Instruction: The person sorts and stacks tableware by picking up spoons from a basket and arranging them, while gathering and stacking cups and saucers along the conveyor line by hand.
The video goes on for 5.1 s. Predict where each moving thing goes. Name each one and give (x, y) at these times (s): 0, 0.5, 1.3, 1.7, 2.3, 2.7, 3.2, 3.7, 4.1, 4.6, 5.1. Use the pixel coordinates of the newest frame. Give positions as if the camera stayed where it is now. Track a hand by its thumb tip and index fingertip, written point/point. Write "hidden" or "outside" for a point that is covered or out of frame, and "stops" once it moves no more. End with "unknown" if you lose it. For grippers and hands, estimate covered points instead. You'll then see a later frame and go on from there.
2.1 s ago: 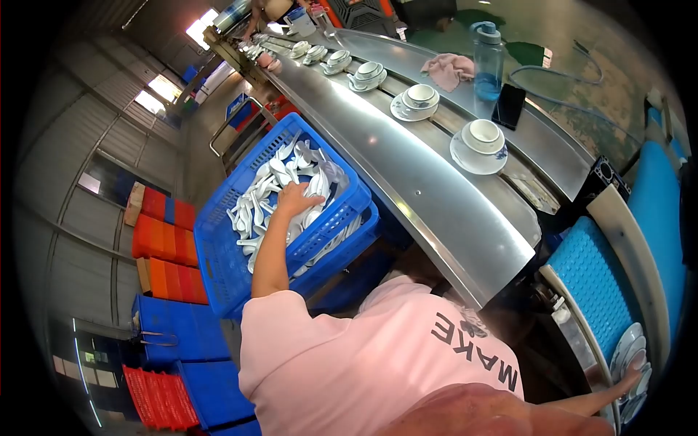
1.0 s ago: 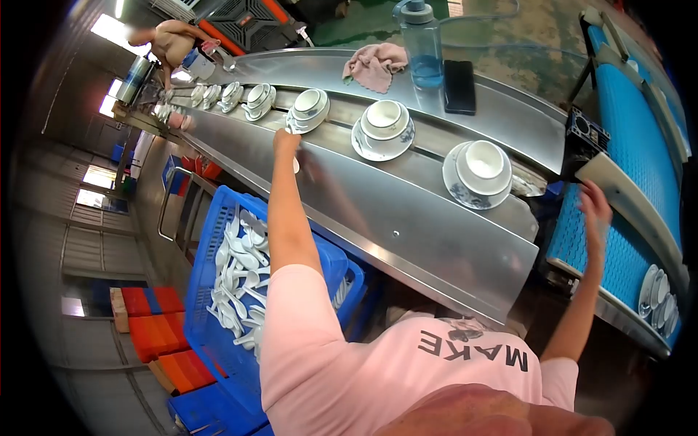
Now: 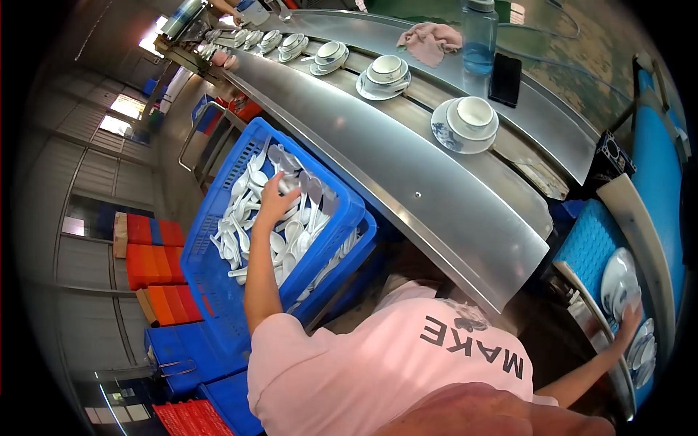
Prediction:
plate, bowl and cup set: (622, 283) (509, 165) (371, 74) stops
plate, bowl and cup set: (642, 347) (642, 347) (632, 320) (591, 228) (461, 125) stops
plate, bowl and cup set: hidden hidden hidden (644, 324) (644, 324) (636, 327) (597, 238) (530, 183) stops
small bunch of white ceramic spoons: hidden (313, 204) (358, 103) (352, 125) (394, 149) (403, 161) (414, 149) (331, 126) hidden hidden hidden
left hand: (298, 191)/(282, 173) (324, 216)/(309, 186) (361, 119)/(348, 118) (366, 99)/(360, 100) (417, 129)/(417, 115) (401, 169)/(407, 148) (423, 160)/(424, 159) (338, 139)/(335, 129) (326, 207)/(316, 188) (324, 218)/(320, 205) (320, 218)/(314, 217)
right hand: (630, 303)/(636, 292) (538, 166)/(541, 151) (638, 330)/(636, 330) (611, 258)/(616, 245) (637, 243)/(643, 236) (641, 340)/(645, 341) (610, 245)/(616, 230) (580, 202)/(582, 186) (557, 320)/(553, 310) (507, 276)/(509, 266) (500, 248)/(504, 239)

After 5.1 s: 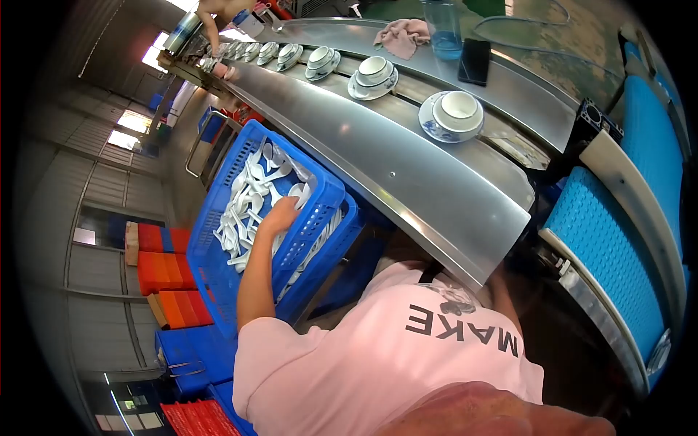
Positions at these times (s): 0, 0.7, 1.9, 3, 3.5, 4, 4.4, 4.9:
plate, bowl and cup set: hidden hidden hidden (642, 308) (455, 107) (418, 97) stops
white ceramic spoon: (298, 194) (244, 168) (357, 116) (358, 127) (347, 110) (398, 105) stops
white ceramic spoon: hidden (269, 211) (360, 162) (383, 169) (382, 131) (375, 111) (389, 157) (389, 157)
left hand: (304, 208)/(299, 209) (262, 177)/(263, 176) (360, 130)/(364, 136) (363, 140)/(367, 142) (353, 114)/(358, 115) (375, 122)/(375, 117) (324, 158)/(316, 146) (222, 219)/(216, 229)
right hand: (491, 234)/(495, 225) (498, 216)/(503, 207) (505, 206)/(511, 198) (648, 313)/(650, 306) (487, 102)/(485, 85) (533, 131)/(534, 117) (627, 254)/(632, 246) (627, 259)/(632, 252)

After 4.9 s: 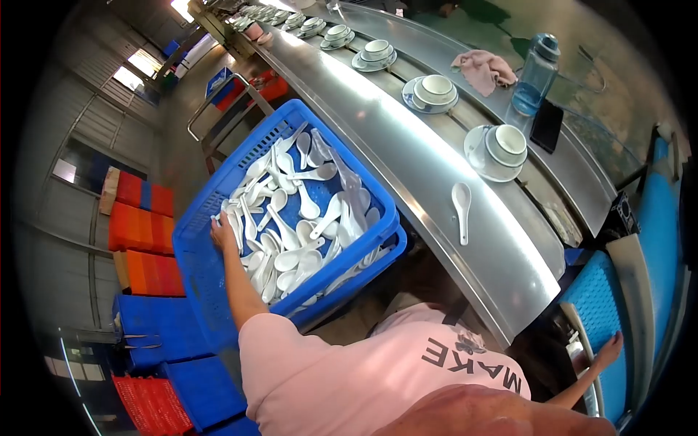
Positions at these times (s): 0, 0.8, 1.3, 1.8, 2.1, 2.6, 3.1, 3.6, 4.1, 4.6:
plate, bowl and cup set: hidden hidden hidden hidden hidden hidden hidden hidden (625, 376) (620, 357)
bunch of white ceramic spoons: hidden hidden (278, 209) hidden hidden hidden hidden (260, 166) (426, 184) (479, 222)
left hand: (224, 211)/(213, 219) (241, 223)/(240, 223) (296, 224)/(282, 218) (354, 197)/(337, 176) (369, 187)/(350, 163) (403, 180)/(386, 158) (405, 167)/(387, 150) (272, 153)/(269, 155) (448, 168)/(442, 157) (481, 245)/(495, 221)
right hand: (614, 338)/(619, 333) (614, 332)/(618, 326) (613, 331)/(616, 325) (616, 335)/(618, 329) (617, 336)/(619, 332) (617, 338)/(617, 333) (614, 338)/(616, 333) (620, 355)/(628, 349) (617, 364)/(620, 364) (632, 358)/(639, 357)

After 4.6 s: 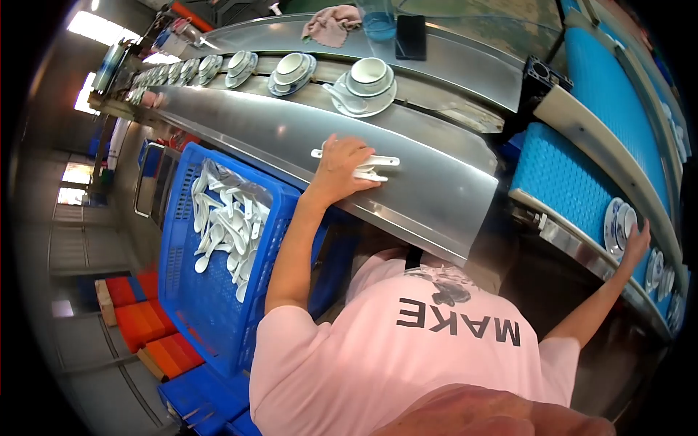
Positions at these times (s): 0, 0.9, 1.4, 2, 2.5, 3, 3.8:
plate, bowl and cup set: (622, 228) (469, 123) (454, 115) stops
blue floral plate, bowl and cup set: (654, 270) (654, 270) (654, 270) (654, 270) (654, 270) (628, 232) hidden
white ceramic spoon: (369, 175) (356, 181) (381, 177) (422, 185) (422, 185) (439, 185) hidden
bunch of white ceramic spoons: (360, 160) (341, 160) (373, 165) (390, 166) (374, 161) (427, 197) (409, 190)
white ceramic spoon: hidden hidden (398, 163) (431, 168) (471, 127) stops
left hand: (375, 180)/(375, 152) (351, 181)/(340, 150) (385, 181)/(375, 155) (377, 183)/(378, 158) (370, 176)/(362, 151) (420, 208)/(422, 185) (403, 204)/(394, 190)
right hand: (637, 224)/(646, 219) (496, 112)/(494, 102) (403, 185)/(395, 175) (463, 169)/(457, 165) (505, 154)/(505, 139) (608, 211)/(612, 201) (615, 212)/(619, 201)

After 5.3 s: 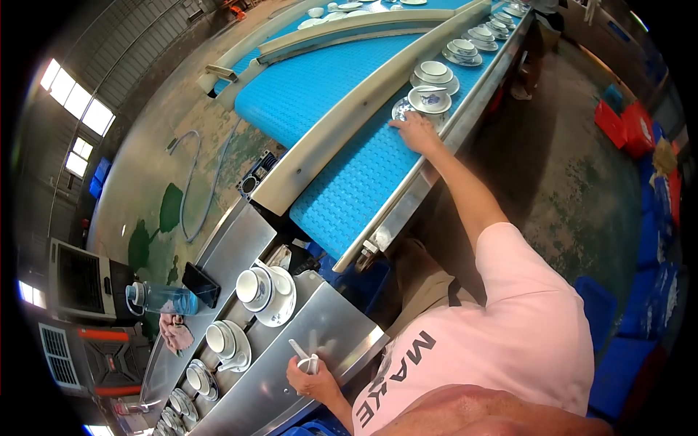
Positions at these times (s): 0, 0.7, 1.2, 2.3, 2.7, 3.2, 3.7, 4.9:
blue floral plate, bowl and cup set: (422, 107) (423, 107) (423, 109) (351, 187) (351, 187) (351, 187) (359, 172) (286, 257)
bunch of white ceramic spoons: (305, 361) (306, 360) (305, 360) (302, 370) (301, 371) (305, 361) (302, 367) (287, 380)
left hand: (315, 361)/(296, 360) (314, 361)/(296, 359) (314, 362)/(297, 360) (309, 365)/(289, 369) (308, 369)/(290, 373) (312, 357)/(295, 358) (312, 360)/(295, 363) (271, 378)/(272, 367)
right hand: (403, 130)/(393, 123) (402, 131)/(391, 126) (400, 133)/(391, 126) (363, 314)/(359, 310) (367, 307)/(364, 304) (363, 262)/(351, 258) (378, 148)/(381, 137) (300, 228)/(290, 221)

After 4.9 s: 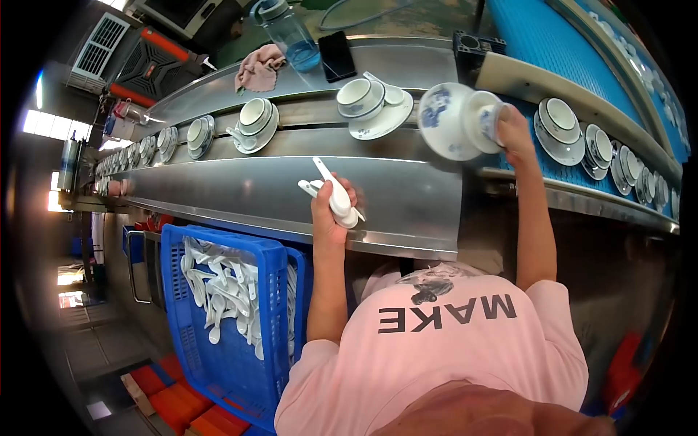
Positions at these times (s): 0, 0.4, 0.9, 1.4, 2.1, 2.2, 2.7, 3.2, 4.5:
blue floral plate, bowl and cup set: (460, 121) (384, 124) (377, 121) (377, 121) (377, 121) (377, 121) hidden hidden hidden
plate, bowl and cup set: (560, 130) (560, 130) (530, 119) (489, 124) (420, 120) stops
plate, bowl and cup set: (597, 150) (597, 150) (597, 150) (597, 150) (597, 150) (535, 129) (500, 133) (456, 131) (434, 128)
plate, bowl and cup set: (625, 169) (625, 169) (625, 169) (625, 169) (625, 169) (625, 169) (625, 169) (625, 169) (493, 140)
bunch of white ceramic spoons: (336, 199) (298, 180) (313, 197) (308, 203) (310, 174) (313, 181) (341, 194) (352, 170) (360, 181)
left hand: (328, 183)/(335, 175) (287, 162)/(292, 154) (306, 181)/(310, 171) (305, 191)/(303, 177) (303, 148)/(305, 146) (298, 154)/(306, 155) (339, 169)/(346, 171) (342, 148)/(344, 147) (341, 154)/(348, 162)
right hand: (492, 120)/(489, 107) (411, 107)/(406, 92) (540, 100)/(544, 85) (514, 103)/(507, 95) (516, 96)/(508, 78) (537, 106)/(528, 87) (522, 126)/(517, 111) (480, 118)/(477, 106) (514, 128)/(509, 114)

